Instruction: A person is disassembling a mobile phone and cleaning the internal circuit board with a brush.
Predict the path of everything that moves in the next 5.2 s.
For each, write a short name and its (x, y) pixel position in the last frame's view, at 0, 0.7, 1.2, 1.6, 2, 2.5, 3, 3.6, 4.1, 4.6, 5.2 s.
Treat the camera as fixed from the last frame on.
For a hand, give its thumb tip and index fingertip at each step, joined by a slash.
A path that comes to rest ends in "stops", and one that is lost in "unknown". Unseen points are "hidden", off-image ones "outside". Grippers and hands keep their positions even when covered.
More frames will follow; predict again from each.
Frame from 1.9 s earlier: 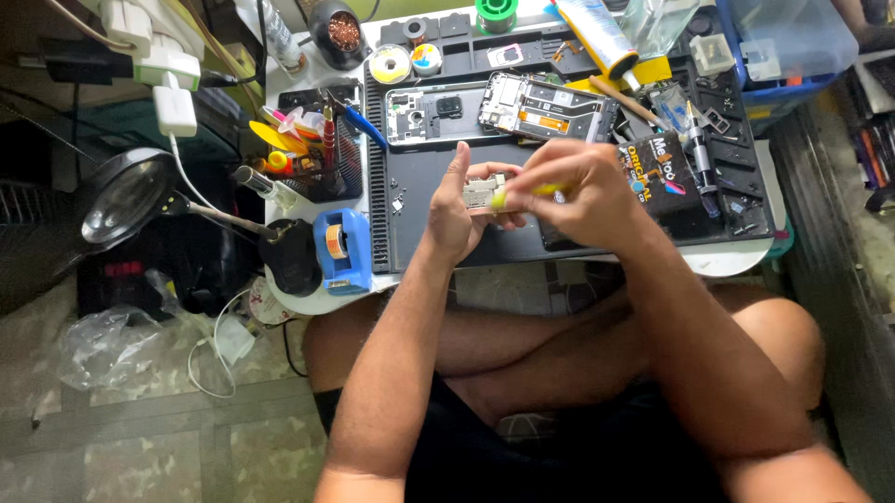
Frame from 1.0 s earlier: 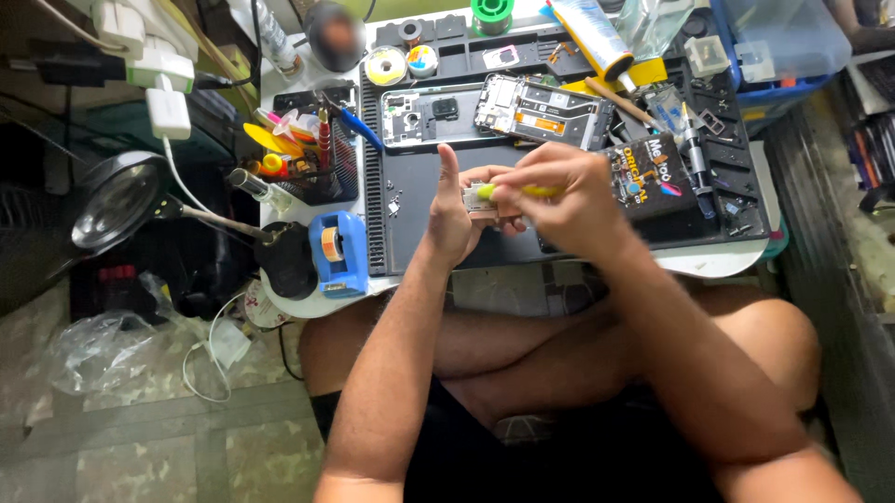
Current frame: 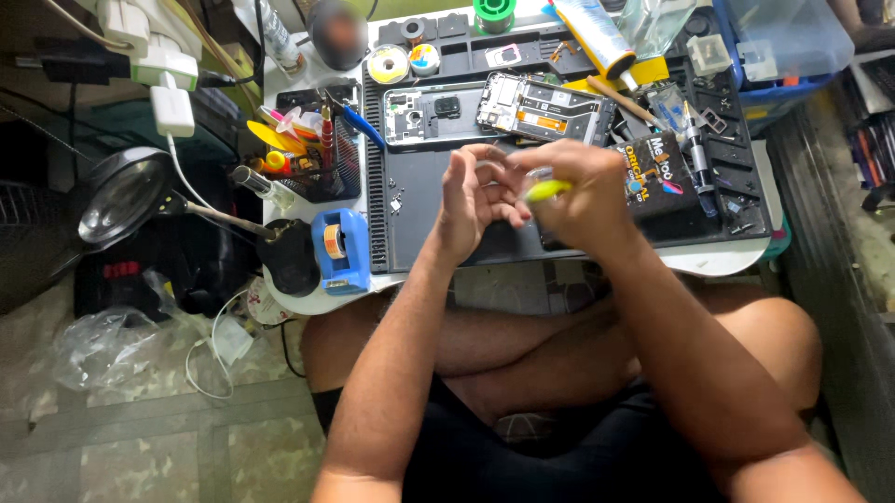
small phone circuit board: (509, 179) (512, 176) (512, 180) (514, 188) (514, 188) (513, 184) (511, 177) (510, 179) (510, 179) (503, 171) (496, 165)
yellow-green toothbrush: (551, 187) (595, 137) (542, 186) (548, 174) (545, 181) (565, 175) (548, 186) (570, 167) (559, 182) (548, 169) (547, 174)
left hand: (451, 149)/(502, 155) (537, 211)/(518, 140) (539, 224)/(522, 154) (541, 225)/(523, 157) (541, 225)/(523, 155) (540, 222)/(517, 153) (538, 217)/(512, 145) (539, 217)/(516, 149) (537, 215)/(517, 151) (515, 187)/(517, 143) (478, 174)/(501, 128)
right hand: (521, 184)/(508, 166) (549, 135)/(560, 121) (514, 189)/(511, 181) (520, 183)/(517, 179) (522, 180)/(519, 175) (540, 171)/(540, 168) (523, 189)/(523, 181) (545, 166)/(546, 162) (531, 185)/(530, 175) (533, 166)/(530, 158) (519, 168)/(521, 158)

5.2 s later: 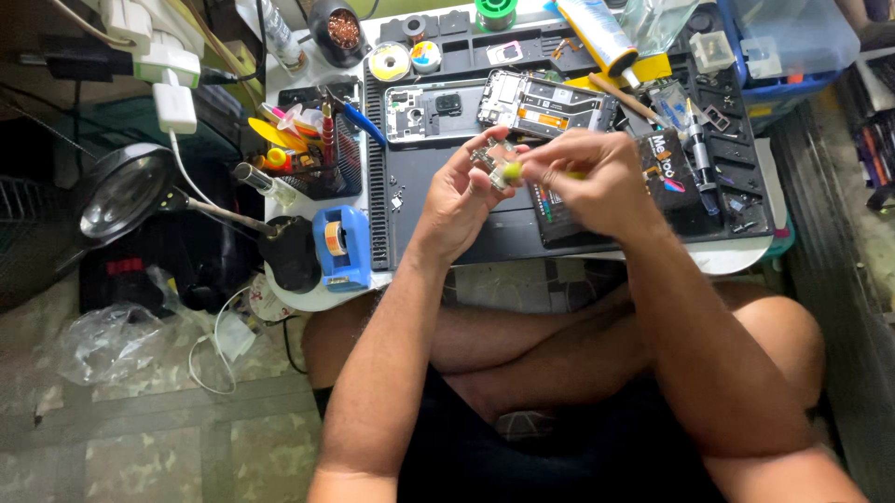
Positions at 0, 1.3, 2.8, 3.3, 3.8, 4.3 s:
yellow-green toothbrush: (545, 172) (546, 166) (564, 156) (583, 143) (554, 158) (580, 144)
left hand: (477, 172)/(500, 127) (494, 191)/(501, 126) (481, 172)/(506, 128) (474, 171)/(508, 131) (440, 142)/(510, 127) (467, 157)/(525, 144)
right hand: (518, 166)/(520, 156) (524, 159)/(524, 154) (545, 151)/(546, 140) (564, 131)/(569, 120) (529, 161)/(530, 127) (531, 165)/(528, 159)

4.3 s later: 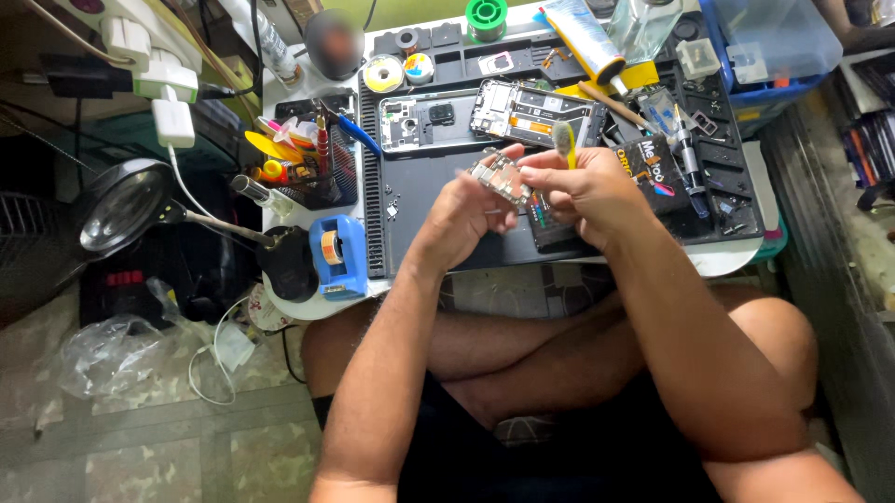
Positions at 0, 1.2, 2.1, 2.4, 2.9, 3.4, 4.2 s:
small phone circuit board: (502, 179) (485, 170) (493, 172) (494, 174) (496, 176) (497, 176) (508, 190)
yellow-green toothbrush: (569, 152) (542, 192) (571, 148) (560, 163) (559, 167) (580, 146) (566, 163)
left hand: (459, 166)/(516, 153) (499, 186)/(492, 148) (500, 188)/(496, 148) (498, 189)/(497, 152) (505, 192)/(501, 150) (504, 191)/(502, 151) (530, 218)/(509, 166)
right hand: (521, 173)/(519, 167) (522, 197)/(518, 186) (546, 142)/(547, 132) (536, 158)/(532, 147) (536, 162)/(533, 150) (564, 139)/(564, 126) (523, 190)/(522, 157)

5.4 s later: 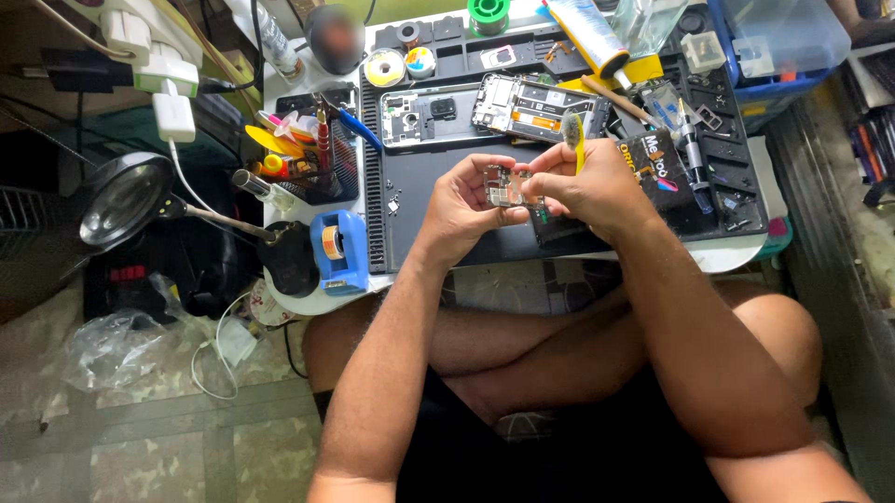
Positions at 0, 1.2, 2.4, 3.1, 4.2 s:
yellow-green toothbrush: (579, 152) (596, 138) (576, 142) (565, 154) (564, 151)
right hand: (524, 187)/(525, 173) (549, 149)/(546, 145) (535, 159)/(537, 138) (517, 186)/(523, 171) (517, 181)/(524, 172)

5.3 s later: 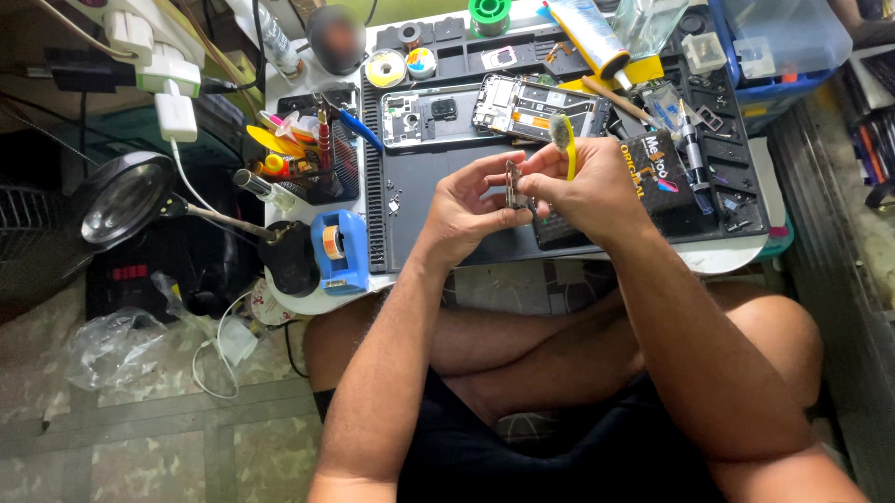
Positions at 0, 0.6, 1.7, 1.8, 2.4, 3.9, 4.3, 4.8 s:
left hand: (537, 223)/(523, 156) (523, 195)/(518, 144) (524, 200)/(525, 153) (523, 198)/(526, 154) (518, 196)/(527, 158) (508, 191)/(525, 169) (513, 199)/(529, 167) (518, 202)/(535, 170)

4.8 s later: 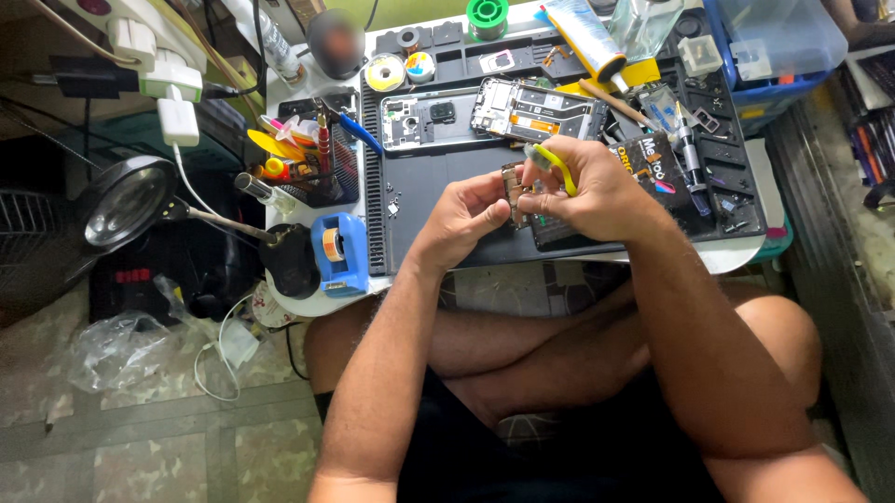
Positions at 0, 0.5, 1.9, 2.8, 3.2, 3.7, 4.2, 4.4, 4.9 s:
yellow-green toothbrush: (559, 166) (559, 164) (559, 157) (552, 174) (546, 186) (550, 156) (542, 165) (542, 170) (544, 176)
left hand: (517, 203)/(533, 172) (514, 201)/(530, 163) (514, 198)/(531, 171) (513, 191)/(523, 162) (510, 186)/(526, 170) (488, 171)/(516, 150) (485, 171)/(521, 161) (486, 172)/(523, 170) (487, 168)/(526, 172)
right hand: (521, 199)/(520, 180) (520, 197)/(522, 178) (512, 177)/(512, 180) (524, 183)/(519, 160) (523, 199)/(519, 151) (545, 143)/(523, 142) (523, 159)/(522, 152) (520, 164)/(519, 157) (518, 175)/(520, 167)

